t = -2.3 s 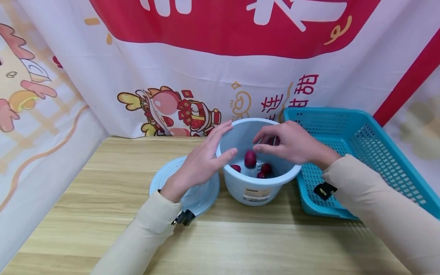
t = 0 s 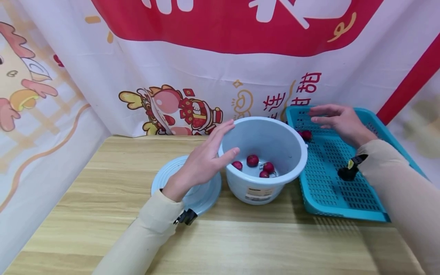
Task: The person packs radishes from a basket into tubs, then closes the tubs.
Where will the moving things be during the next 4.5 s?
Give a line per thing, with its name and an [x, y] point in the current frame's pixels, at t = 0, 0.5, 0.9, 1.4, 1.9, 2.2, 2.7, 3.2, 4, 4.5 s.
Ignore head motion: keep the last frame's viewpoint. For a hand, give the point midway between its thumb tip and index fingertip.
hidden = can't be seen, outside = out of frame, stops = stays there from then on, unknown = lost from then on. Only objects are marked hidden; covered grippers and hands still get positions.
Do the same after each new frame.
red radish: [307, 135] [307, 135] [307, 135] [308, 135] [311, 125] [309, 117] [305, 104] [283, 110] [256, 135] [255, 143]
right hand: [306, 113] [305, 125] [303, 133] [306, 135] [307, 123] [307, 114] [304, 101] [283, 107] [255, 135] [254, 143]

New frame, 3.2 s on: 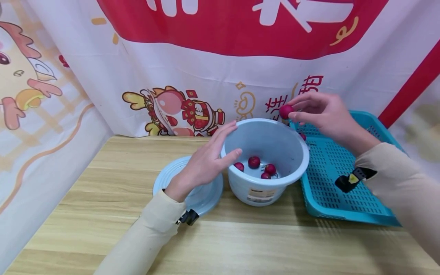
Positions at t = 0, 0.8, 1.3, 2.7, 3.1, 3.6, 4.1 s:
red radish: [285, 112] [259, 137] [258, 144] [252, 175] hidden hidden hidden
right hand: [285, 109] [257, 136] [256, 144] [269, 124] [289, 110] [305, 106] [306, 117]

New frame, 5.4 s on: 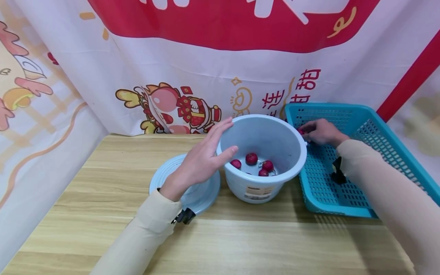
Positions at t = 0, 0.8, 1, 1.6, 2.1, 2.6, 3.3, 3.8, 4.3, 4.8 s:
red radish: [301, 131] [299, 118] [299, 111] [299, 93] [269, 112] [256, 135] [250, 169] stops
right hand: [297, 133] [292, 118] [292, 110] [293, 91] [264, 113] [249, 136] [249, 140] [252, 129] [238, 107] [190, 113]

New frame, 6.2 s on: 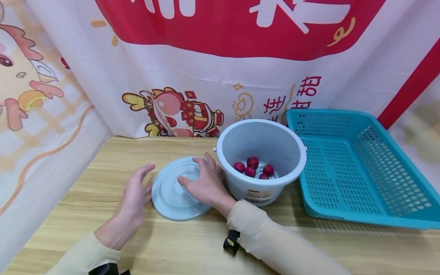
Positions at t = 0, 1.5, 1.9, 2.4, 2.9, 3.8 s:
round light blue tub lid: [185, 187] [181, 184] [177, 183] [158, 168] [151, 146] [258, 136]
left hand: [148, 165] [144, 166] [141, 172] [121, 158] [114, 135] [214, 128]
right hand: [184, 166] [192, 167] [191, 165] [188, 147] [188, 123] [282, 114]

